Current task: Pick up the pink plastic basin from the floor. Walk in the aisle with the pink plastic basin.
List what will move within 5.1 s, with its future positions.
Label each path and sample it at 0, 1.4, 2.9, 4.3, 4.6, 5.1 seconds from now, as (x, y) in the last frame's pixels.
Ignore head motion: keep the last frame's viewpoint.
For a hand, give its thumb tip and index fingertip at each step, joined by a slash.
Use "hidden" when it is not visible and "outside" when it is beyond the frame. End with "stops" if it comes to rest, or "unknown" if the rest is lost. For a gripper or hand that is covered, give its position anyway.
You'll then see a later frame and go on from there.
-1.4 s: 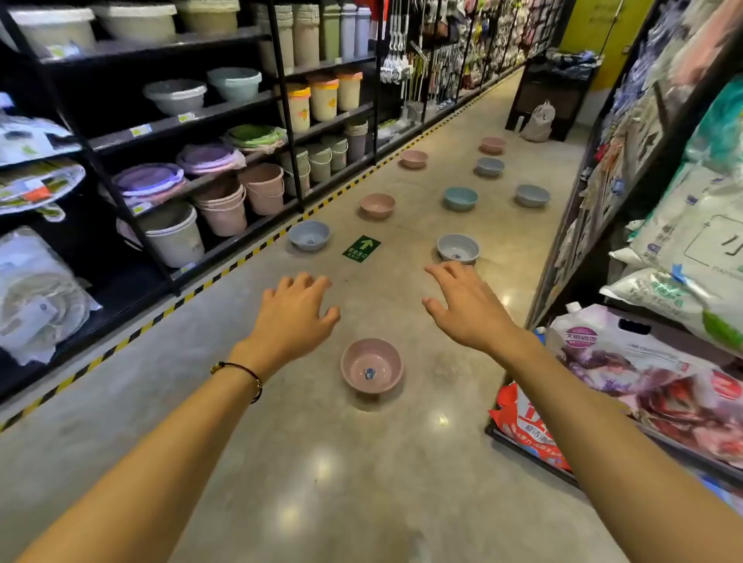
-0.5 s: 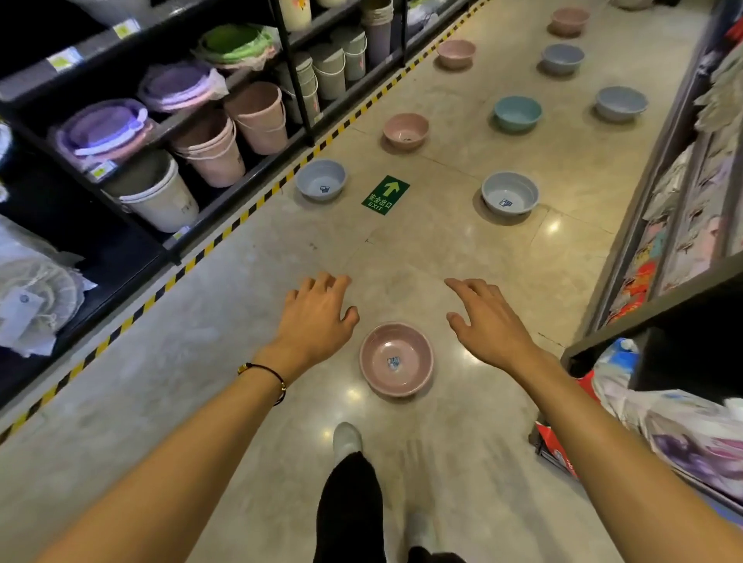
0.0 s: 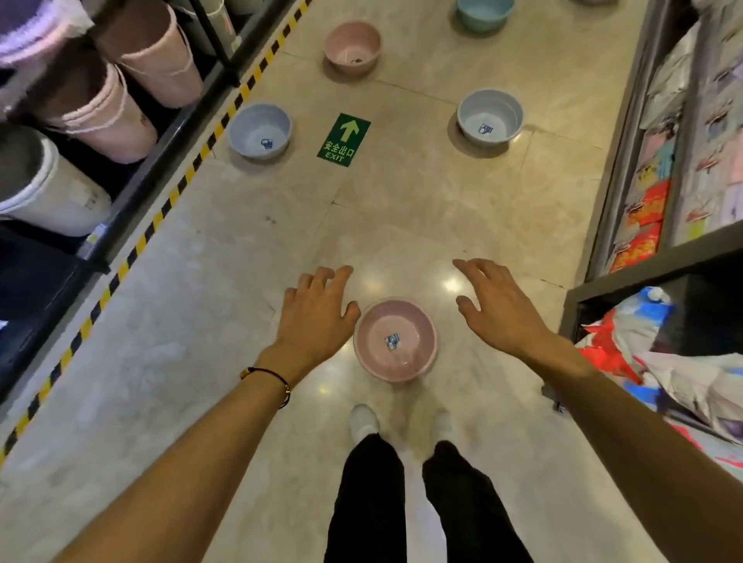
pink plastic basin: (395, 340) (396, 337) (234, 157) outside outside outside
left hand: (352, 302)/(345, 269) (367, 360)/(351, 337) (132, 228)/(19, 130) outside outside outside
right hand: (460, 295)/(459, 259) (422, 346)/(429, 328) (342, 116)/(371, 6) outside outside outside

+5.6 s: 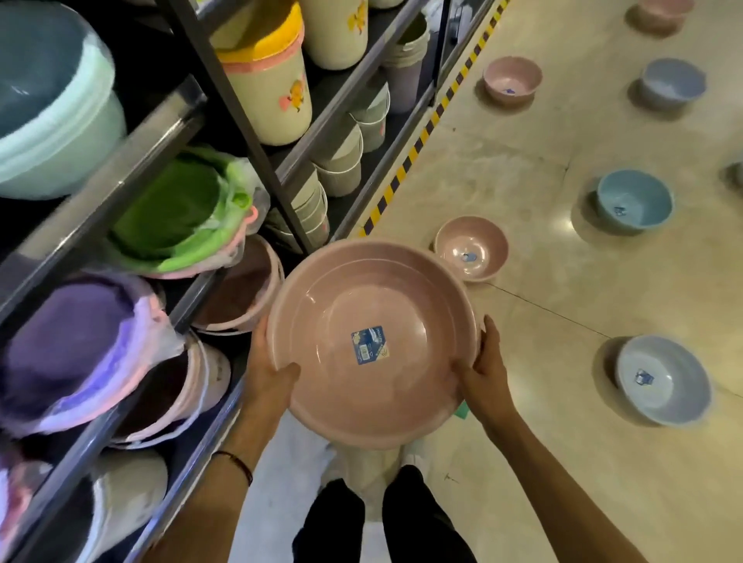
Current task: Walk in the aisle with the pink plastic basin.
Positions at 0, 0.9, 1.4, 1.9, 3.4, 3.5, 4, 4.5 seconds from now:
pink plastic basin: (373, 344) (351, 388) (354, 367) (358, 366) (386, 294) (396, 287) (528, 263) (579, 214)
left hand: (296, 375)/(275, 311) (315, 407)/(305, 379) (323, 385)/(310, 361) (325, 387)/(312, 362) (302, 307)/(284, 235) (303, 298)/(285, 218) (382, 266)/(368, 144) (441, 222)/(430, 120)
right hand: (448, 351)/(478, 310) (394, 405)/(393, 373) (388, 377)/(395, 359) (390, 380)/(402, 361) (454, 318)/(505, 284) (474, 323)/(527, 278) (649, 340)/outside (708, 256)/outside

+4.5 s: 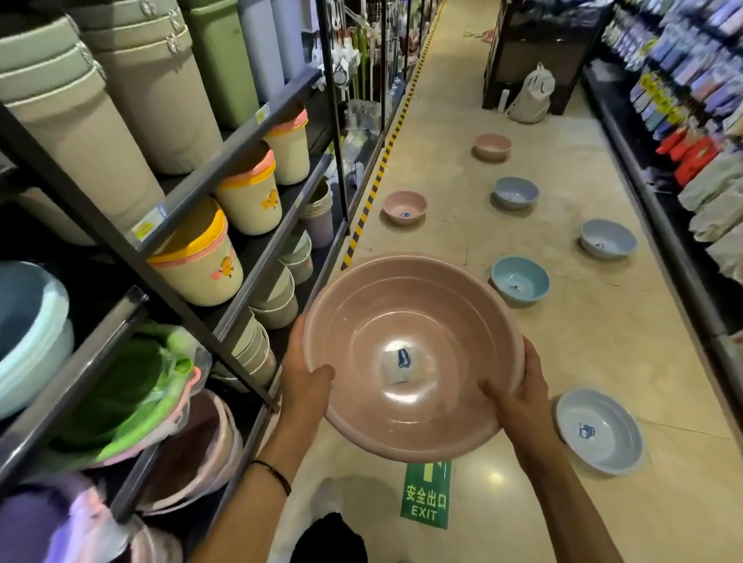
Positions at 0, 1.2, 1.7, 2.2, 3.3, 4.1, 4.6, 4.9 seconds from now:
pink plastic basin: (413, 358) (420, 260) (417, 302) (410, 337) (411, 333) (455, 236) (513, 228) (588, 266)
left hand: (334, 376)/(311, 312) (383, 259)/(379, 238) (388, 298)/(389, 277) (384, 333)/(383, 318) (386, 329)/(384, 312) (421, 223)/(423, 200) (476, 208)/(478, 184) (546, 237)/(560, 211)
right hand: (476, 377)/(507, 328) (455, 274)/(474, 270) (440, 327)/(453, 317) (428, 357)/(439, 351) (430, 354)/(442, 345) (481, 267)/(502, 257) (542, 261)/(577, 255) (619, 300)/(662, 310)

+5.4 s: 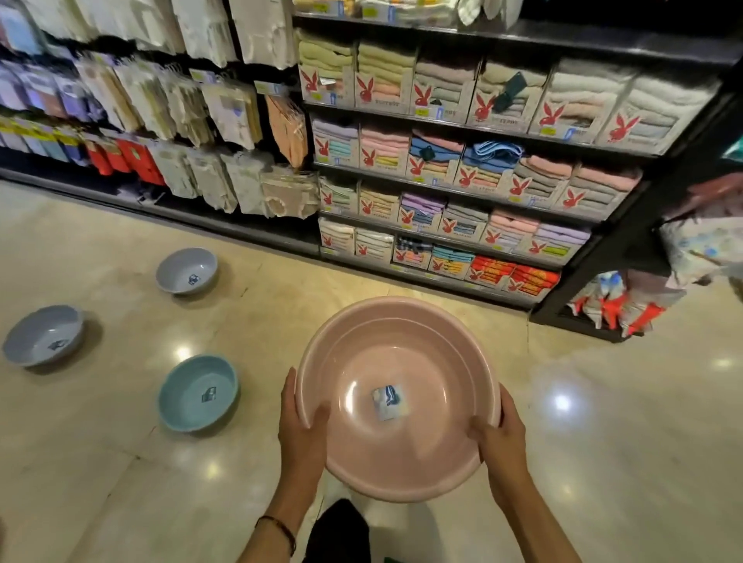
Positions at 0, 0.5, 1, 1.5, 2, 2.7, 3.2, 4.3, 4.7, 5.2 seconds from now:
pink plastic basin: (397, 399) (389, 336) (395, 339) (383, 368) (380, 381) (383, 382) (375, 356) (262, 259) (171, 293) (106, 295)
left hand: (324, 402)/(292, 367) (327, 339)/(315, 317) (351, 345)/(348, 324) (353, 378)/(344, 367) (351, 389)/(342, 380) (354, 397)/(340, 383) (343, 373)/(334, 353) (209, 311)/(159, 290) (121, 369)/(47, 352) (74, 362)/(24, 364)
right hand: (469, 426)/(481, 380) (441, 357)/(455, 327) (436, 357)/(442, 345) (416, 385)/(422, 372) (408, 397)/(415, 386) (406, 400)/(419, 382) (402, 372)/(412, 350) (321, 263)/(307, 214) (238, 259)/(214, 226) (169, 262)/(140, 232)

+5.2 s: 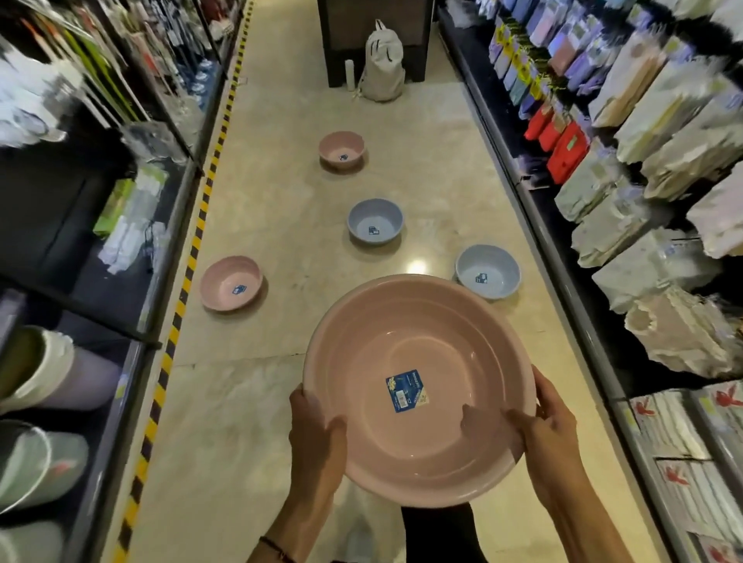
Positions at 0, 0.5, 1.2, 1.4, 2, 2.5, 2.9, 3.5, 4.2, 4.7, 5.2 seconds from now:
pink plastic basin: (419, 390) (407, 305) (385, 348) (388, 352) (388, 367) (389, 367) (392, 357) (405, 289) (491, 230) (581, 173) (571, 145)
left hand: (340, 424)/(318, 383) (364, 334)/(339, 322) (355, 364)/(343, 350) (359, 368)/(348, 354) (359, 382)/(349, 368) (365, 385)/(351, 369) (363, 377)/(352, 358) (362, 310)/(346, 286) (434, 245)/(404, 211) (507, 184)/(488, 148) (507, 156)/(494, 126)
right hand: (500, 419)/(515, 362) (462, 308)/(467, 284) (423, 361)/(424, 339) (422, 369)/(424, 347) (421, 382)/(419, 360) (415, 386)/(424, 363) (419, 372)/(427, 350) (442, 306)/(458, 281) (559, 255)/(576, 213) (644, 210)/(683, 162) (621, 176)/(651, 144)

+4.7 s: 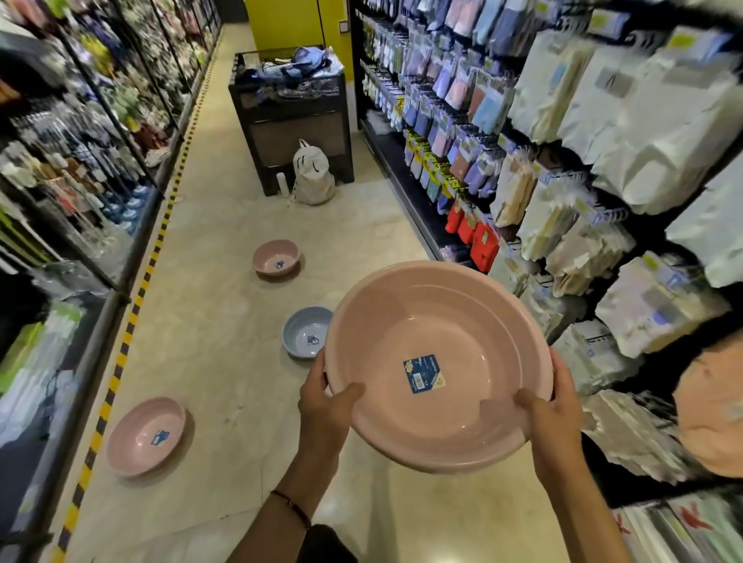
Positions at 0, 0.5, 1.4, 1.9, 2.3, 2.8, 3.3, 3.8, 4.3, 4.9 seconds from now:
pink plastic basin: (439, 366) (445, 301) (457, 284) (441, 329) (438, 353) (434, 366) (435, 369) (435, 353) (433, 292) (430, 213)
left hand: (361, 390)/(338, 345) (384, 319)/(368, 286) (431, 276)/(411, 270) (418, 330)/(408, 317) (412, 353)/(404, 342) (408, 370)/(400, 361) (413, 380)/(402, 364) (409, 364)/(397, 345) (404, 304)/(389, 281) (401, 234)/(378, 206)
right hand: (514, 400)/(539, 344) (500, 332)/(521, 294) (498, 313)/(505, 295) (471, 346)/(478, 336) (465, 375)/(471, 360) (461, 384)/(464, 368) (458, 387)/(467, 371) (460, 372)/(466, 346) (467, 311)/(475, 287) (471, 234)/(480, 199)

